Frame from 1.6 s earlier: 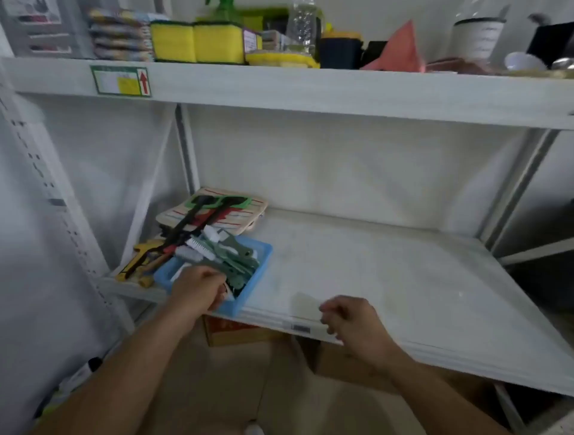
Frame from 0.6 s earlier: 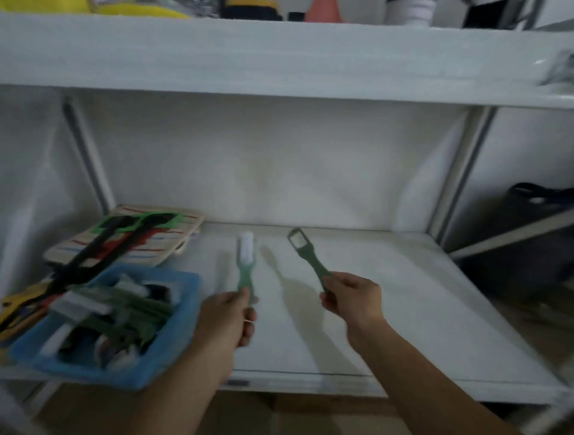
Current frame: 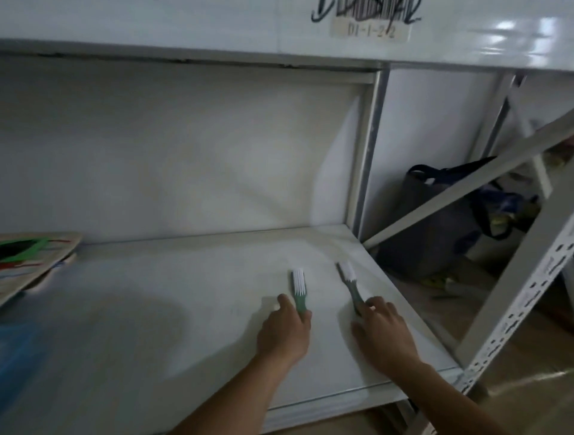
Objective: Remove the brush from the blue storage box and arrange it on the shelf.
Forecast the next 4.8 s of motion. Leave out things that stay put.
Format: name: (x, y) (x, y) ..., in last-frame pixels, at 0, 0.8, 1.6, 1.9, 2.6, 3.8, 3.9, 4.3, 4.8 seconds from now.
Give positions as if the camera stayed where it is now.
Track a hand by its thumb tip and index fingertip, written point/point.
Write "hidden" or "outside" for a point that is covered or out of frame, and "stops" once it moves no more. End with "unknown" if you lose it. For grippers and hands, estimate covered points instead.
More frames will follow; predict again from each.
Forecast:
green brush with white bristles: (300, 292) (301, 280) stops
green brush with white bristles: hidden hidden outside outside (250, 296) (260, 282) stops
green brush with white bristles: hidden hidden outside outside (346, 282) hidden hidden hidden (338, 276)
green brush with white bristles: hidden hidden hidden hidden hidden outside outside outside (76, 298)
green brush with white bristles: hidden hidden hidden hidden hidden outside outside outside (133, 292)
left hand: (306, 310)/(290, 308) (298, 340)/(291, 328) outside outside (249, 321)/(239, 310) outside outside outside (59, 329)/(68, 343)
right hand: (354, 319)/(358, 305) (318, 321)/(323, 295) outside outside (357, 307)/(354, 297) outside outside outside (166, 317)/(149, 328)

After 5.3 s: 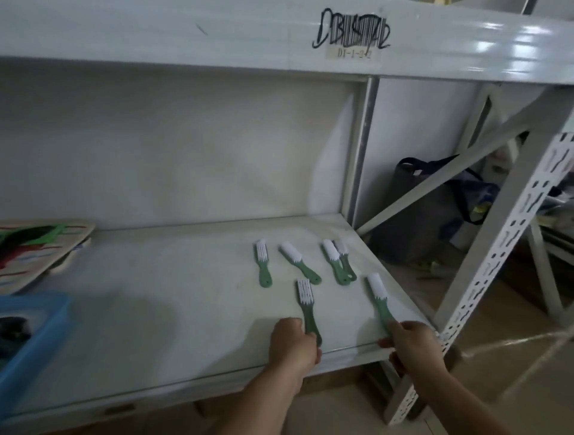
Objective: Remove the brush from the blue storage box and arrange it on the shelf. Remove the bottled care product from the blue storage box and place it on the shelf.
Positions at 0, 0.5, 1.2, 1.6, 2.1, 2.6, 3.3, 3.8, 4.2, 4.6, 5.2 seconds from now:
green brush with white bristles: hidden hidden hidden outside (241, 332) (286, 321) stops
gray-blue brush with white bristles: hidden hidden outside outside (283, 319) (300, 317) stops
white bottle with black cap: outside outside outside outside outside outside outside outside outside (125, 285) (194, 302)
black and yellow tube: hidden outside outside outside outside outside outside outside outside (199, 272) (230, 301)
left hand: (307, 334)/(315, 336) (81, 340)/(88, 351) outside outside (236, 334)/(237, 358) (271, 327)/(275, 315) outside outside outside (140, 293)/(137, 270) (186, 321)/(184, 289)
right hand: (394, 319)/(388, 334) (198, 309)/(186, 312) (12, 345)/(3, 333) (16, 311)/(23, 317) (288, 341)/(283, 358) (313, 339)/(320, 353) (51, 333)/(40, 337) outside outside (192, 300)/(199, 278) (240, 311)/(241, 284)

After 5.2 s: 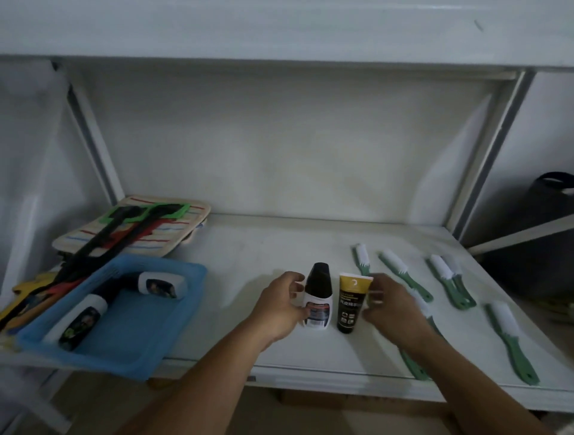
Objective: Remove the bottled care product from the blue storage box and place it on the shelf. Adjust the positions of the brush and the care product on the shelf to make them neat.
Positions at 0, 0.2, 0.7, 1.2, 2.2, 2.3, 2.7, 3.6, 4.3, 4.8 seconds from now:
green brush with white bristles: (405, 275) (405, 275) (405, 275) (405, 275) (405, 275) (405, 275) (405, 275) (413, 261) (414, 258) (415, 257)
dark green brush with white bristles: (459, 280) (459, 280) (459, 280) (459, 280) (459, 280) (459, 280) (459, 280) (459, 280) (466, 265) (470, 260)
green brush with white bristles: (362, 260) (362, 260) (362, 260) (362, 260) (362, 260) (362, 260) (362, 260) (387, 254) (391, 261) (391, 261)
green brush with white bristles: (447, 281) (447, 281) (447, 281) (447, 281) (447, 281) (447, 281) (447, 281) (447, 281) (439, 267) (434, 261)
white bottle with black cap: (82, 318) (82, 318) (91, 296) (126, 230) (292, 249) stops
white bottle with black cap: (154, 284) (154, 284) (140, 282) (161, 218) (332, 249) stops
left hand: (308, 312)/(305, 281) (233, 295)/(242, 273) (92, 309)/(90, 293) (130, 244)/(114, 232) (276, 263)/(262, 241) (269, 257)/(267, 242) (414, 280)/(414, 274) (386, 277)/(383, 275) (425, 282)/(419, 283) (418, 278)/(416, 275)
right hand: (361, 315)/(361, 287) (364, 261)/(360, 226) (161, 294)/(161, 276) (168, 236)/(189, 229) (372, 262)/(371, 248) (422, 260)/(413, 252) (449, 296)/(422, 289) (420, 282)/(415, 280) (446, 281)/(444, 274) (441, 277)/(440, 275)

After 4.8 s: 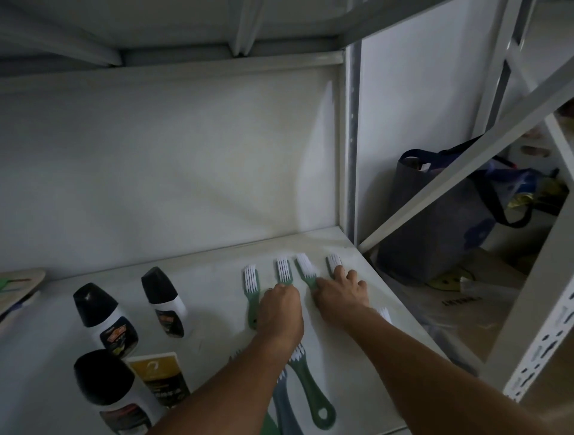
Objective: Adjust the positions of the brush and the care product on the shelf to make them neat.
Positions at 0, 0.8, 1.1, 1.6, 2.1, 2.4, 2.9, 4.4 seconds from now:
green brush with white bristles: (285, 278) (275, 279) (278, 279) (278, 279) (279, 289) stops
dark green brush with white bristles: (336, 268) (339, 275) (339, 275) (339, 275) (329, 270) (327, 273) (333, 280) (333, 280)
green brush with white bristles: (309, 382) (309, 382) (309, 382) (309, 382) (309, 382) (309, 382) (313, 360) (340, 373)
green brush with white bristles: (266, 420) (266, 420) (266, 420) (266, 420) (266, 420) (266, 420) (249, 382) (258, 376)
gray-blue brush with white bristles: (283, 404) (283, 404) (283, 404) (283, 404) (283, 404) (283, 404) (283, 404) (299, 368)
left hand: (290, 304)/(290, 300) (290, 312)/(294, 304) (286, 313)/(293, 304) (291, 303)/(294, 302) (254, 317)/(259, 303) (253, 318)/(256, 293) (276, 431)/(288, 382) (279, 431)/(284, 394)
right hand: (318, 294)/(320, 288) (311, 297)/(315, 288) (315, 297)/(313, 289) (314, 292)/(315, 287) (340, 289)/(337, 276) (329, 287)/(326, 281) (322, 386)/(324, 388) (307, 418)/(304, 415)

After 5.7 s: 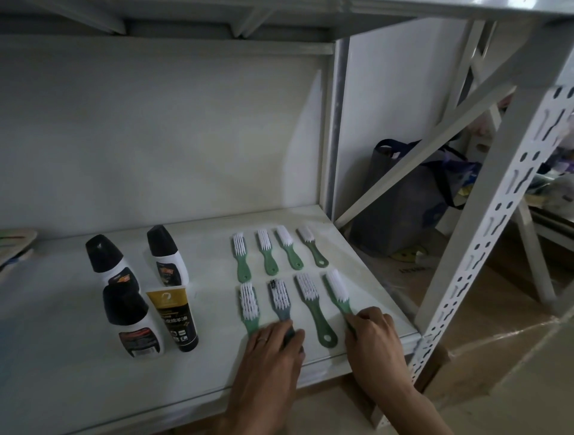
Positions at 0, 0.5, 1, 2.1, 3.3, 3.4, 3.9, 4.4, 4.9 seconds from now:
green brush with white bristles: (343, 300) (342, 298) (340, 296) (330, 300) stops
green brush with white bristles: (250, 314) (250, 312) (248, 312) (240, 308) (157, 322) stops
gray-blue brush with white bristles: (283, 308) (281, 306) (281, 307) (266, 319) stops
white bottle with black cap: (132, 321) (132, 321) (132, 321) (132, 321) (141, 317) (124, 322) (146, 321) (145, 320) (150, 318)
black and yellow tube: (176, 317) (176, 317) (176, 317) (176, 317) (179, 317) (184, 317) (194, 316) (206, 306) (207, 311)
left hand: (299, 356)/(300, 340) (297, 355)/(301, 340) (299, 359)/(302, 340) (277, 351)/(280, 321) (162, 348)/(154, 312) (148, 339)/(137, 321) (138, 357)/(141, 330) (148, 350)/(151, 317) (150, 349)/(156, 316)
right hand: (353, 329)/(344, 324) (355, 326)/(345, 319) (354, 318)/(348, 305) (354, 291)/(347, 273) (174, 350)/(178, 328) (177, 347)/(182, 326) (187, 343)/(190, 326) (198, 333)/(200, 310) (200, 340)/(204, 316)

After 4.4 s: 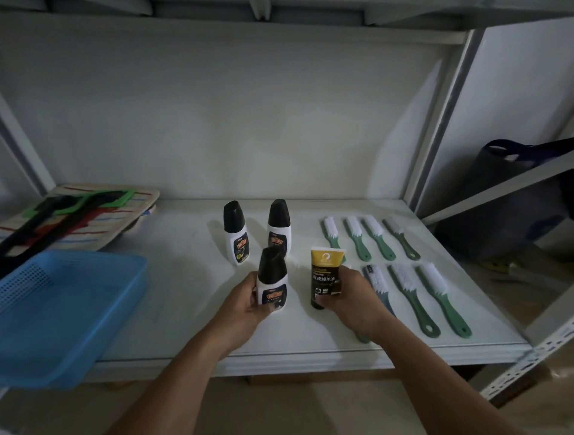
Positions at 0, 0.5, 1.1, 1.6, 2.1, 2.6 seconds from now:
white bottle with black cap: (236, 232) (236, 232) (236, 232) (246, 234) (264, 234) (267, 234)
white bottle with black cap: (279, 227) (279, 227) (279, 227) (281, 229) (312, 235) (313, 235)
left hand: (277, 304)/(281, 277) (275, 304)/(282, 278) (229, 268)/(211, 236) (247, 258)/(247, 239) (264, 260)/(267, 247) (266, 258)/(271, 247)
right hand: (317, 299)/(319, 280) (318, 305)/(318, 286) (331, 248)/(328, 233) (283, 248)/(279, 236) (318, 255)/(311, 243) (317, 255)/(310, 242)

